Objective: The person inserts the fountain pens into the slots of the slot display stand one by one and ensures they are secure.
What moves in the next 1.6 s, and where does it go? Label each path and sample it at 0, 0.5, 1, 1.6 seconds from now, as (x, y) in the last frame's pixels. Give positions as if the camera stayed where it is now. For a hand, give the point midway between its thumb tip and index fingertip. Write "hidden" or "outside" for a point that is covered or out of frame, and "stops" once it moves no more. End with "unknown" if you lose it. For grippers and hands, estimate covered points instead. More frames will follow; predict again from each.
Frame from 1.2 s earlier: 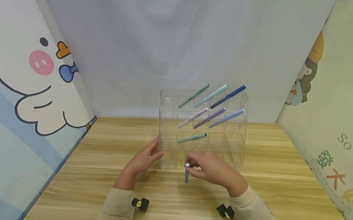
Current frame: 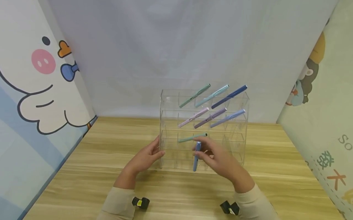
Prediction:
medium blue fountain pen: (197, 156) (226, 132) (220, 133) (212, 137)
right hand: (191, 145) (229, 122) (224, 124) (217, 127)

